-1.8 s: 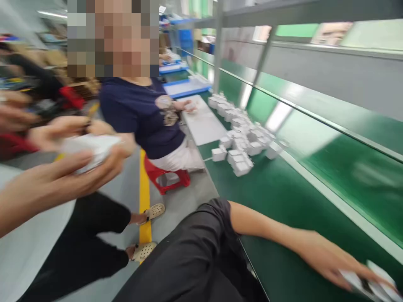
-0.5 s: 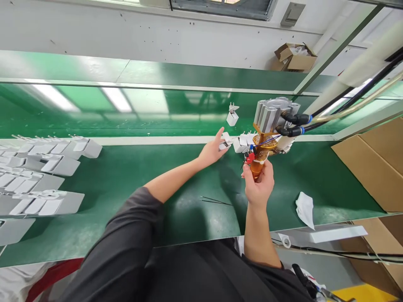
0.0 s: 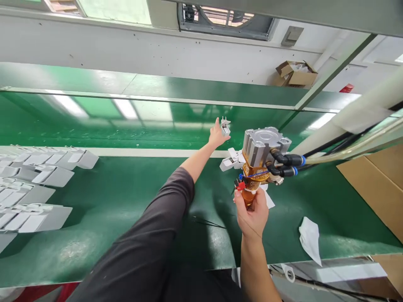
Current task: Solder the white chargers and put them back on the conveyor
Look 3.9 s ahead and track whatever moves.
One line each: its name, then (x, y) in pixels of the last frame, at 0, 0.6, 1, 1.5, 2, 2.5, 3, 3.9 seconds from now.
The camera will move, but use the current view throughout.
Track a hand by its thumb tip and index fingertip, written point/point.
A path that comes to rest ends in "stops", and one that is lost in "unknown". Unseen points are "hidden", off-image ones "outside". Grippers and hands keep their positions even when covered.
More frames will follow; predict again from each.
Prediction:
orange pneumatic dispenser gun: (253, 180) (256, 191) (238, 210) (181, 232) (170, 226) (189, 208) (187, 211) (155, 237)
white charger: (208, 162) (164, 200) (139, 259) (155, 251) (161, 263) (172, 262) (171, 261) (167, 271)
right hand: (236, 193)/(242, 188) (238, 201)/(250, 196) (228, 211)/(237, 206) (182, 229)/(191, 213) (142, 238)/(176, 206) (164, 223)/(180, 208) (159, 229)/(178, 209) (122, 255)/(158, 221)

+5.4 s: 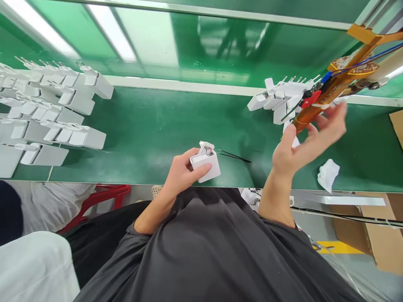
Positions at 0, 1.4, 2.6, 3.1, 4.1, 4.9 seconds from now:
orange pneumatic dispenser gun: (327, 94) (329, 101) (329, 101) (332, 65) (345, 66) (356, 62)
white charger: (206, 164) (210, 156) (198, 149) (200, 155) (177, 134) (158, 104)
black tweezers: (235, 156) (221, 166) (245, 156) stops
left hand: (210, 166)/(209, 159) (212, 162)/(210, 146) (201, 152)/(202, 139) (200, 160)/(207, 144) (184, 139)/(175, 124) (255, 107)/(260, 73)
right hand: (289, 129)/(326, 109) (226, 170)/(225, 169) (297, 107)/(329, 85) (290, 102)/(292, 97) (292, 109)/(295, 101) (289, 111)/(292, 104)

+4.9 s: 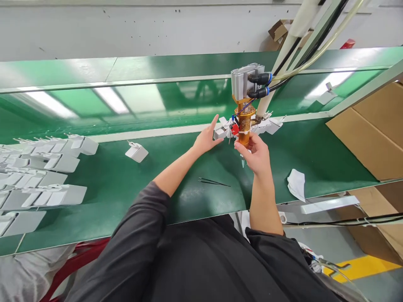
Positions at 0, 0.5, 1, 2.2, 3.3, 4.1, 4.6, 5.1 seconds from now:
orange pneumatic dispenser gun: (244, 120) (240, 127) (185, 161) (125, 185) (129, 175) (148, 169) (225, 140) (224, 134)
white charger: (220, 131) (185, 168) (182, 194) (179, 199) (184, 199) (187, 191) (179, 199) (184, 189)
left hand: (221, 140)/(216, 116) (184, 178)/(187, 161) (187, 200)/(182, 188) (181, 206)/(181, 192) (192, 202)/(185, 191) (192, 196)/(186, 184) (180, 202)/(181, 193) (188, 195)/(186, 183)
right hand: (235, 145)/(238, 138) (232, 150)/(236, 140) (193, 169)/(201, 156) (148, 182)/(159, 164) (136, 186)/(148, 164) (158, 181)/(160, 163) (228, 154)/(230, 142) (216, 188)/(216, 185)

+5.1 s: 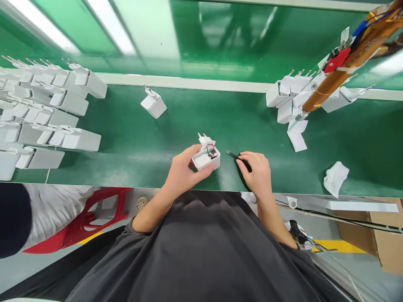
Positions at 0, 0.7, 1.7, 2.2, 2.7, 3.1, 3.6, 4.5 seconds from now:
orange pneumatic dispenser gun: (343, 71) (343, 71) (343, 71) (349, 59) (330, 67) (348, 67) (348, 67) (351, 62)
white charger: (207, 157) (211, 159) (195, 157) (195, 153) (196, 156) (194, 162) (195, 166) (155, 100)
black tweezers: (241, 160) (229, 169) (237, 162) (247, 162) stops
left hand: (212, 165)/(210, 151) (213, 163)/(211, 147) (200, 166)/(198, 152) (203, 154)/(202, 142) (197, 159)/(204, 141) (200, 161)/(198, 153) (202, 169)/(196, 160) (170, 99)/(155, 67)
right hand: (239, 162)/(239, 159) (228, 170)/(228, 170) (239, 163)/(240, 161) (302, 112)/(347, 78) (281, 106)/(282, 98) (289, 106)/(291, 99) (288, 109)/(288, 103) (281, 110)/(279, 106)

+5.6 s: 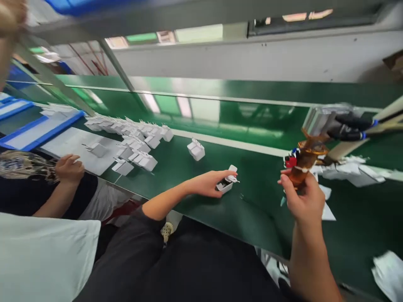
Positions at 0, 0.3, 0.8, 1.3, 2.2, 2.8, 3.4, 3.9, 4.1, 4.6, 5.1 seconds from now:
orange pneumatic dispenser gun: (305, 161) (294, 162) (241, 157) (244, 159) (244, 159) (234, 160) (231, 162) (261, 173) (292, 173) (302, 158) (302, 158)
white charger: (230, 179) (221, 188) (221, 196) (221, 197) (222, 196) (223, 202) (223, 202) (220, 190) (216, 191) (219, 194) (219, 190)
right hand: (281, 178)/(285, 175) (268, 177)/(278, 174) (214, 173)/(230, 166) (220, 172)/(232, 168) (218, 173)/(231, 166) (210, 172)/(222, 168) (208, 177)/(221, 166) (242, 186)/(246, 176) (271, 180)/(277, 175) (262, 203)/(264, 192) (250, 205)/(250, 200)

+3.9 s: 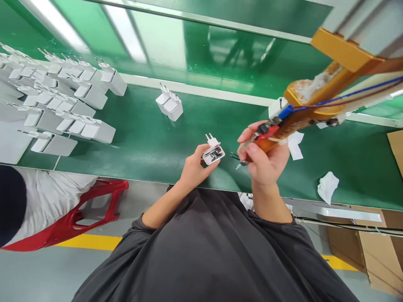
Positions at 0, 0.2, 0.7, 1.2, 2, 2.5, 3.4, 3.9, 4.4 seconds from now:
orange pneumatic dispenser gun: (291, 122) (312, 118) (326, 96) (326, 96) (326, 96) (326, 96) (326, 96) (326, 96) hidden
white charger: (213, 154) (210, 158) (214, 163) (212, 158) (215, 158) (215, 158) (204, 156) stops
black tweezers: (238, 158) (238, 158) (238, 158) (251, 160) (232, 160) (230, 165) (242, 156) (244, 163) (244, 163)
left hand: (218, 162)/(213, 149) (216, 165)/(212, 152) (219, 166)/(212, 160) (217, 165)/(213, 153) (218, 162)/(214, 148) (218, 162)/(216, 148) (208, 164)/(206, 151) (211, 156)/(207, 145) (207, 158)/(208, 145)
right hand: (248, 145)/(250, 131) (275, 132)/(281, 125) (250, 157)/(253, 147) (244, 162)/(245, 158) (234, 165)/(230, 162) (230, 168)/(227, 165) (245, 159)/(242, 156) (291, 134)/(281, 137) unknown

